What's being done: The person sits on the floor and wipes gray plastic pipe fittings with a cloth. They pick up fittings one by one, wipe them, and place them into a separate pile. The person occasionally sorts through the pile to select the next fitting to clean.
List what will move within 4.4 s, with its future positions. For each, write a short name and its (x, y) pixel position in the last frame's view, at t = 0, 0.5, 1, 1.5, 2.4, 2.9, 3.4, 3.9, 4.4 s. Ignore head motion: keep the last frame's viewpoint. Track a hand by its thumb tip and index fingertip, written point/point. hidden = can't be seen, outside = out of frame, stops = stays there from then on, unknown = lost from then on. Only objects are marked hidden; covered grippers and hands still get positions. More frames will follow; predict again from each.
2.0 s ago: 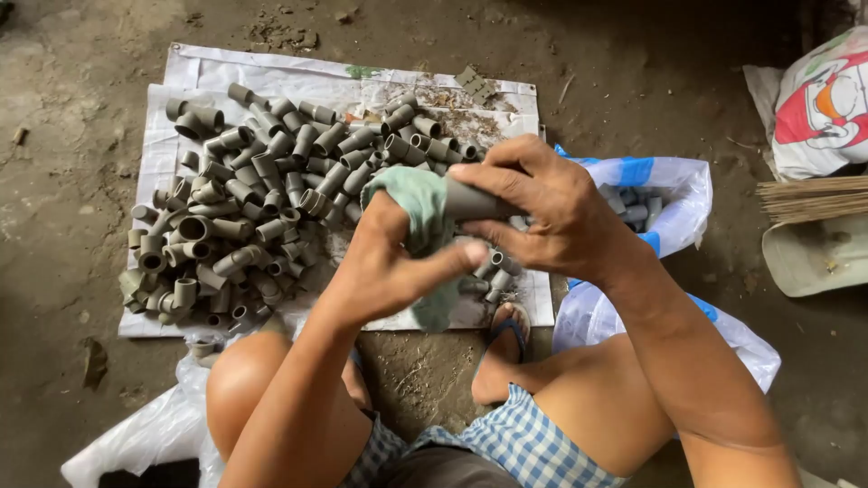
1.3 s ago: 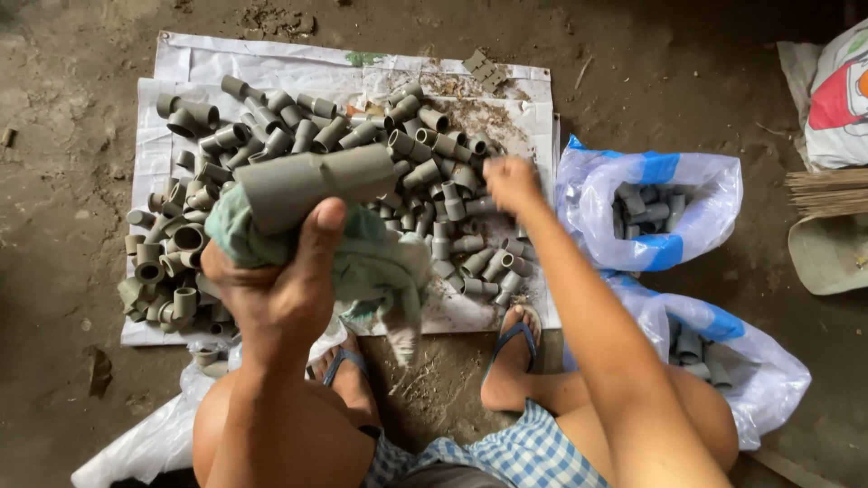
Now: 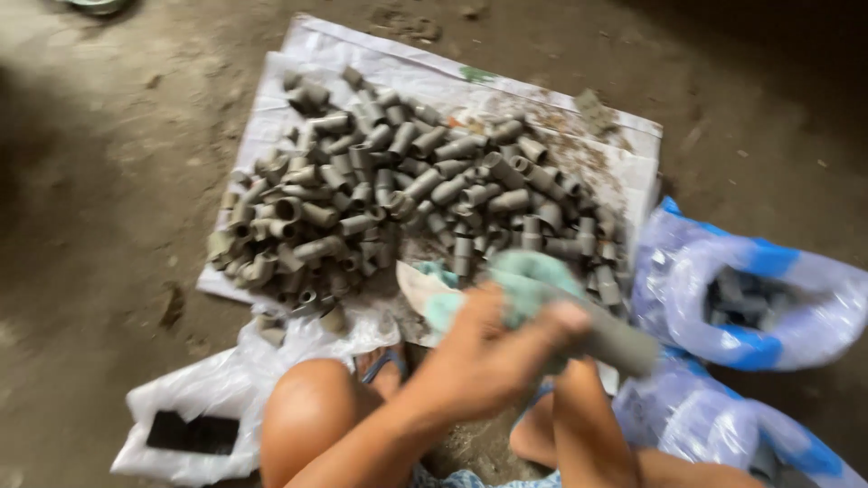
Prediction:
green cloth: (509, 287) (458, 406) (502, 336) (589, 379) (628, 414) (594, 466) (571, 334) (606, 337) (588, 361)
gray pipe reducer: (604, 336) (610, 328) (616, 320) (633, 369) (706, 373) (676, 379) (666, 343) (656, 353) (576, 260)
left hand: (578, 313)/(580, 339) (637, 440)/(567, 461) (569, 275)/(595, 330) (619, 443)/(575, 398) (650, 461)/(649, 450) (670, 476)/(613, 447) (562, 353)/(561, 363) (629, 366)/(619, 342) (564, 248)/(578, 280)
right hand: (549, 264)/(547, 268) (455, 219)/(451, 221) (648, 363)/(646, 225) (648, 318)/(628, 339) (765, 317)/(707, 325) (715, 323)/(674, 346) (741, 325)/(688, 325) (697, 324)/(670, 350) (586, 353)/(604, 311)

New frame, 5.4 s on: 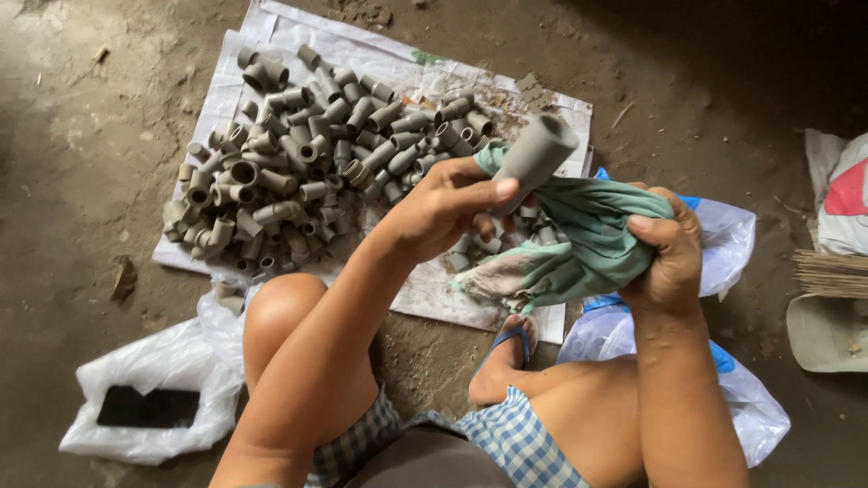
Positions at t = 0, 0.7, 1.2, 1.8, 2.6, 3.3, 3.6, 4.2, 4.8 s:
green cloth: (576, 241) (592, 235) (505, 286) (485, 274) (511, 309) (608, 254) (572, 276) (558, 311) (522, 293)
gray pipe reducer: (532, 160) (597, 177) (502, 193) (494, 197) (514, 221) (563, 210) (548, 217) (530, 245) (503, 224)
left hand: (512, 192)/(521, 179) (528, 247)/(522, 247) (504, 177)/(511, 218) (480, 162)/(489, 202) (484, 177)/(516, 189) (551, 228)/(543, 170) (576, 253)/(567, 179) (555, 267)/(578, 217) (515, 194)/(536, 213)
right hand: (632, 224)/(647, 227) (620, 192)/(639, 176) (497, 271)/(526, 237) (503, 211)/(522, 209) (565, 197)/(545, 194) (683, 185)/(652, 195) (595, 210)/(576, 224) (528, 292)/(548, 293) (493, 257)/(525, 230)

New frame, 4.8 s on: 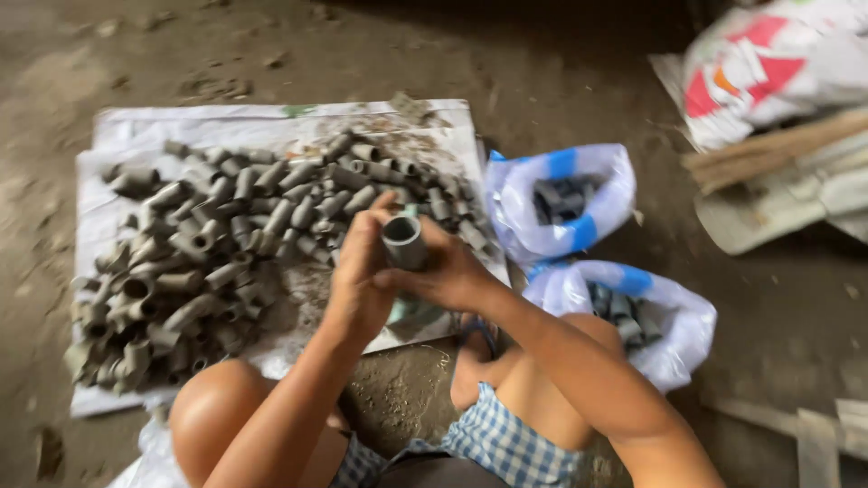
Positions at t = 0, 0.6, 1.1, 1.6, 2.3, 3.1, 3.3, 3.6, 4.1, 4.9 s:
green cloth: (411, 305) (344, 260) (256, 323) (164, 387) hidden hidden hidden hidden (190, 337) (190, 337)
gray pipe reducer: (403, 241) (575, 153) (544, 203) (560, 207) stops
gray pipe coupling: hidden hidden hidden hidden hidden (390, 171) (367, 210) hidden hidden hidden
gray pipe elbow: hidden hidden hidden hidden hidden hidden hidden hidden (331, 218) (98, 235)
left hand: (366, 220)/(396, 228) (354, 254)/(362, 254) unknown
right hand: (378, 282)/(405, 244) (566, 183)/(573, 180) (529, 207)/(534, 192) (378, 169)/(381, 133) (362, 250)/(364, 238) (396, 185)/(392, 153) (360, 230)/(360, 187) (385, 153)/(383, 141) (350, 188)/(350, 179) (359, 177)/(355, 168)

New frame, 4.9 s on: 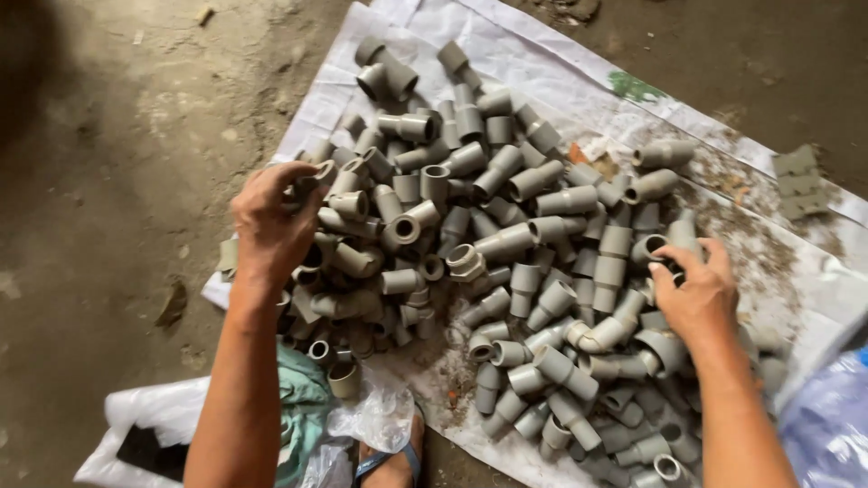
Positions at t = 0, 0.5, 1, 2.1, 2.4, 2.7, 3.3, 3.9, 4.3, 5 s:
gray pipe elbow: (309, 183) (389, 188) hidden hidden hidden hidden hidden hidden hidden hidden
gray pipe reducer: hidden hidden hidden (692, 339) (605, 363) hidden hidden hidden hidden hidden
left hand: (324, 186)/(317, 171) (395, 220)/(403, 199) (441, 180)/(435, 160) (578, 333)/(611, 271) (534, 375)/(555, 324) (460, 459)/(484, 438) (442, 461)/(471, 434) (504, 411)/(514, 382) (499, 406)/(508, 357) (516, 400)/(518, 358)
right hand: (658, 269)/(661, 252) (574, 449)/(588, 446) (674, 214)/(664, 151) (641, 354)/(643, 335) (615, 415)/(628, 360) (756, 386)/(786, 363) (758, 374)/(735, 361) (707, 366)/(727, 352) (761, 393)/(785, 375) (733, 435)/(749, 427)

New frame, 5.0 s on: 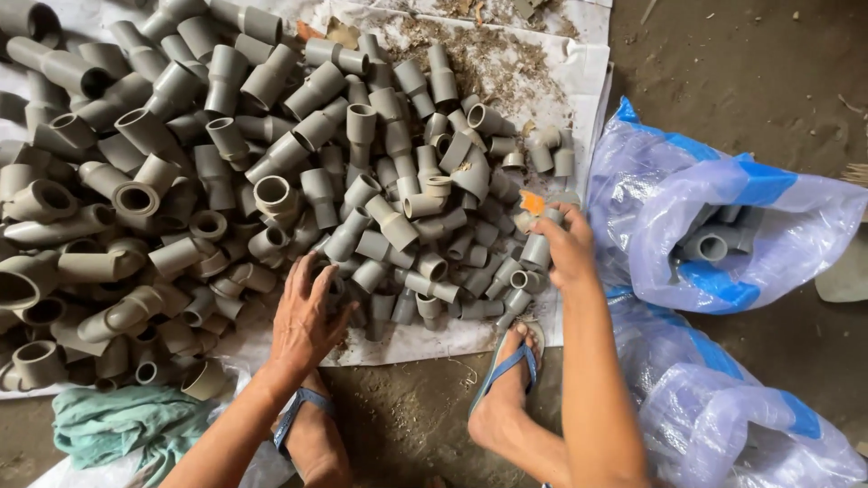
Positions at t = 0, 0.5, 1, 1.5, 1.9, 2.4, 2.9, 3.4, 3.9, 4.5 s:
gray fitting with orange scrap: (540, 237) (409, 260) hidden hidden hidden hidden hidden hidden hidden hidden
short gray pipe fitting: hidden hidden hidden hidden hidden hidden (201, 248) (99, 239) (80, 250) (76, 262)
gray pipe elbow: hidden hidden hidden hidden hidden hidden hidden (228, 344) (252, 390) (217, 284)
left hand: (358, 301)/(335, 264) (390, 313)/(362, 268) (341, 264)/(323, 238) (346, 272)/(336, 246) (350, 278)/(340, 256) (389, 279)/(392, 249) (217, 254)/(219, 227) (75, 244)/(129, 222) (46, 252)/(113, 229) (61, 254)/(73, 274)
right hand: (534, 225)/(544, 212) (415, 277)/(409, 261) (493, 255)/(500, 250) (466, 260)/(487, 227) (465, 255)/(466, 238) (383, 287)/(398, 223) (329, 350)/(316, 325) (264, 335)/(254, 289) (251, 418)/(242, 366) (226, 283)/(231, 283)

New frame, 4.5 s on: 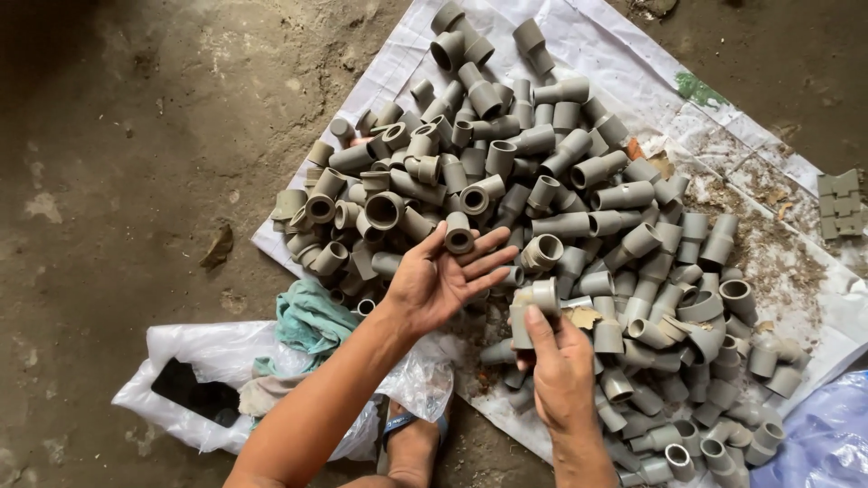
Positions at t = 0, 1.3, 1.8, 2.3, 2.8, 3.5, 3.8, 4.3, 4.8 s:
bunch of gray pipe fittings: hidden (556, 107) (564, 108) (584, 121) (629, 206) hidden hidden hidden hidden
gray pipe coupling: hidden hidden hidden hidden hidden (557, 103) (554, 118) (595, 107) (603, 54)
handful of gray pipe fittings: hidden hidden hidden hidden hidden hidden hidden (582, 180) (650, 291)
left hand: (445, 220)/(461, 243) (471, 28)/outside (537, 125)/(519, 102) (565, 133)/(549, 112) (628, 213)/(626, 184) (511, 114)/(513, 111) (593, 273)/(602, 258) (583, 186)/(573, 123) (636, 308)/(659, 273)
right hand: (532, 311)/(519, 307) (660, 300)/(675, 281) (601, 108)/(620, 63) (593, 133)/(606, 97) (638, 252)/(628, 220) (644, 230)/(654, 184) (567, 136)/(562, 111) (584, 189)/(583, 169) (649, 319)/(649, 298)

